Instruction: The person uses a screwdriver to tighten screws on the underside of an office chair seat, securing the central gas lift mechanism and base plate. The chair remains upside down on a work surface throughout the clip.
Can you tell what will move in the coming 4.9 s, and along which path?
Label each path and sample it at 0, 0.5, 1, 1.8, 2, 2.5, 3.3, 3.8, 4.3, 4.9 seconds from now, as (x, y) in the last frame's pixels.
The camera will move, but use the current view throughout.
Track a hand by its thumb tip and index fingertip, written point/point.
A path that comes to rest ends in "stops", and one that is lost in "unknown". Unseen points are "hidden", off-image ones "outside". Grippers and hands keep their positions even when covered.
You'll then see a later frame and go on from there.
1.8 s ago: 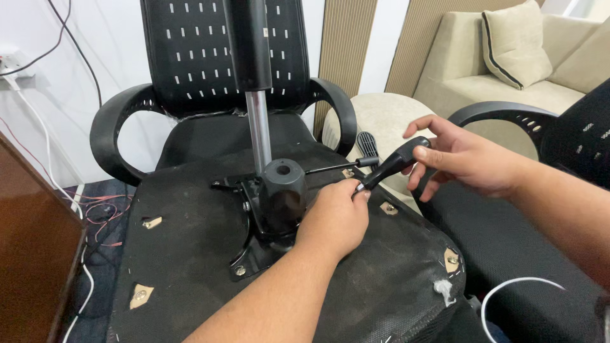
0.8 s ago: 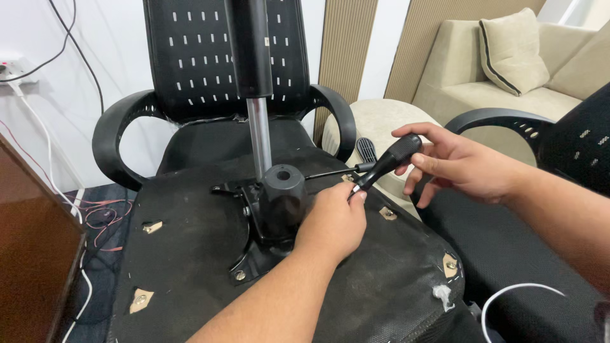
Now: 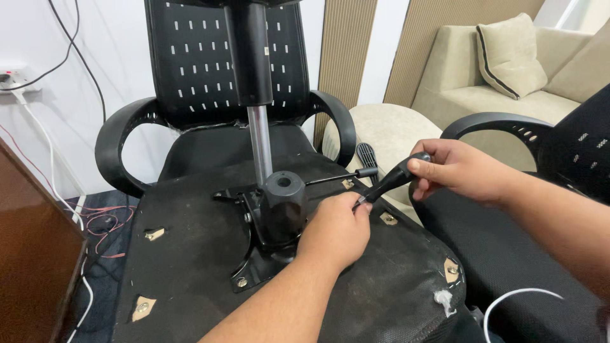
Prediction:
right hand: (408, 166)/(408, 170) (416, 168)/(401, 154) (412, 171)/(397, 152) (411, 165)/(403, 164) (414, 164)/(396, 146) (411, 159)/(415, 169) (414, 170)/(395, 147) (410, 162)/(408, 169) (416, 164)/(399, 148) (419, 162)/(401, 144)

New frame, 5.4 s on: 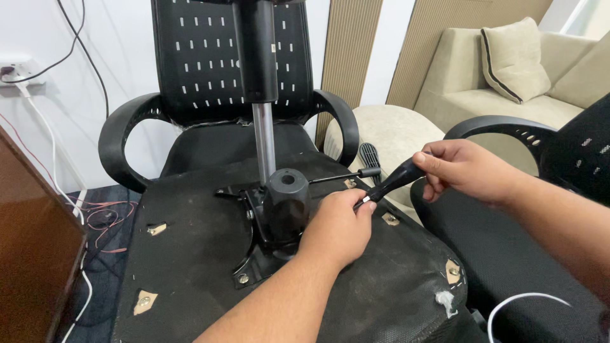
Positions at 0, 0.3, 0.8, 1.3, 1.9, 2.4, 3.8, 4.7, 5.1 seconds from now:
right hand: (414, 158)/(413, 168) (412, 160)/(409, 170) (420, 162)/(406, 154) (416, 155)/(418, 167) (419, 163)/(411, 161) (423, 165)/(405, 149) (426, 166)/(409, 152) (423, 162)/(404, 144) (421, 162)/(412, 159)

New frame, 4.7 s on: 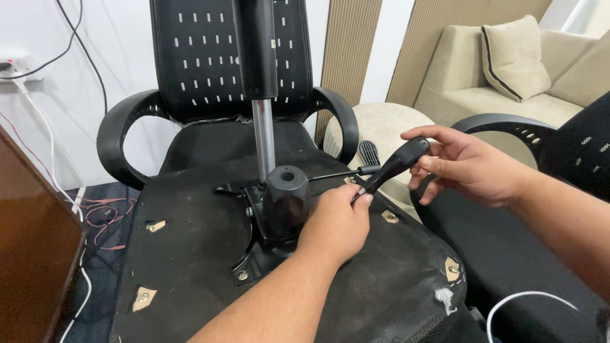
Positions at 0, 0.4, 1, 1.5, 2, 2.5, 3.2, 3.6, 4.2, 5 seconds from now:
right hand: (423, 158)/(403, 141) (420, 158)/(411, 156) (425, 159)/(410, 150) (425, 157)/(411, 147) (421, 155)/(411, 149) (419, 157)/(403, 142) (419, 164)/(403, 149) (412, 153)/(411, 158) (420, 163)/(407, 152) (414, 152)/(411, 160)

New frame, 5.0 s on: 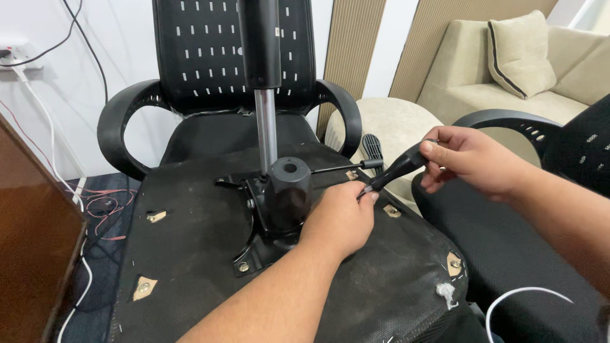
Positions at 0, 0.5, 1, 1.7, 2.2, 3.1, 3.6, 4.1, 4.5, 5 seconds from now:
black-handled screwdriver: (390, 174) (387, 169) (391, 180) (391, 175) (388, 170) (391, 174) (391, 174) (391, 173) (392, 170) (409, 144)
left hand: (373, 194)/(371, 200) (372, 189)/(370, 194) (375, 198)/(373, 203) (373, 196)/(370, 201) (372, 191)/(370, 196) (373, 194)/(370, 201) (374, 193)/(371, 199) (373, 194)/(371, 199) (369, 194)/(363, 177) (400, 219)/(411, 172)
right hand: (422, 146)/(417, 154) (425, 157)/(406, 138) (416, 154)/(413, 162) (426, 150)/(417, 153) (431, 162)/(413, 143) (434, 154)/(417, 140) (426, 148)/(419, 151) (429, 157)/(411, 142) (428, 137)/(419, 142) (464, 114)/(447, 109)

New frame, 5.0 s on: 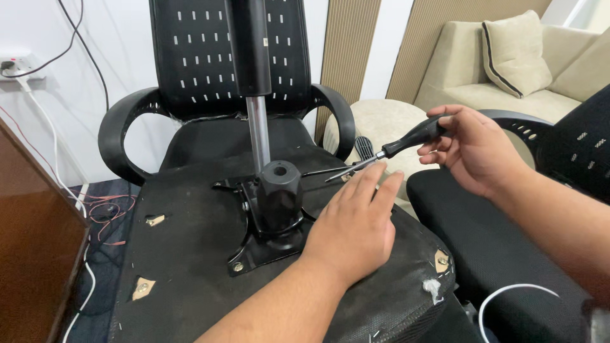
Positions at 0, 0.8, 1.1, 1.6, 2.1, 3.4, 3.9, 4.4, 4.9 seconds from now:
black-handled screwdriver: (397, 147) (433, 127) (334, 64) (165, 171) (166, 186) (186, 199) (190, 202) (188, 194) (184, 195)
left hand: (386, 220)/(395, 174) (432, 149)/(415, 125) (366, 65)/(349, 26) (153, 145)/(121, 116) (151, 174)/(115, 153) (164, 154)/(170, 176) (178, 148)/(166, 171) (140, 134)/(159, 130) (145, 133)/(152, 144)
right hand: (448, 117)/(433, 112) (451, 129)/(433, 101) (439, 126)/(415, 106) (377, 179)/(360, 173) (343, 239)/(333, 224) (219, 261)/(220, 202) (219, 257)/(219, 206) (218, 260)/(218, 202) (217, 262)/(215, 206)

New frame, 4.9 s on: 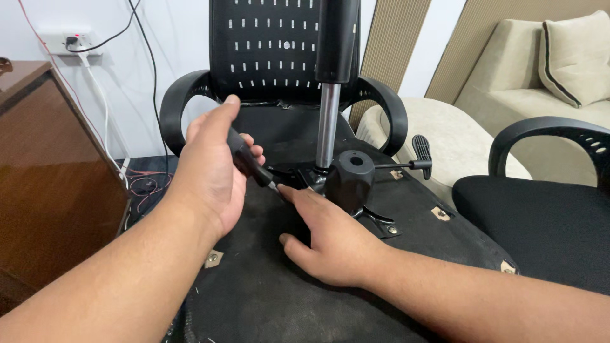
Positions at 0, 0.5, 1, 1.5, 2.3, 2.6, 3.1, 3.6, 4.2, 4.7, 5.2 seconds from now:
black-handled screwdriver: (258, 172) (259, 175) (263, 176) (261, 171) (276, 170) (261, 173) (264, 173) (267, 166) (266, 168) (260, 176) (266, 182)
left hand: (230, 108)/(232, 120) (248, 118)/(242, 117) (257, 119)/(244, 137) (221, 111)/(246, 113) (256, 109)/(264, 122) (250, 105)/(246, 117) (257, 116)/(247, 121) (237, 102)/(257, 116) (223, 90)/(255, 94) (253, 105)/(255, 113) (258, 119)/(243, 127)
right hand: (285, 241)/(283, 186) (285, 241)/(283, 187) (285, 239)/(282, 186) (288, 239)/(281, 189) (288, 235)/(289, 184) (290, 238)/(283, 187) (290, 238)/(283, 191) (288, 238)/(283, 189) (289, 240)/(285, 194) (287, 243)/(282, 198) (288, 243)/(283, 199)

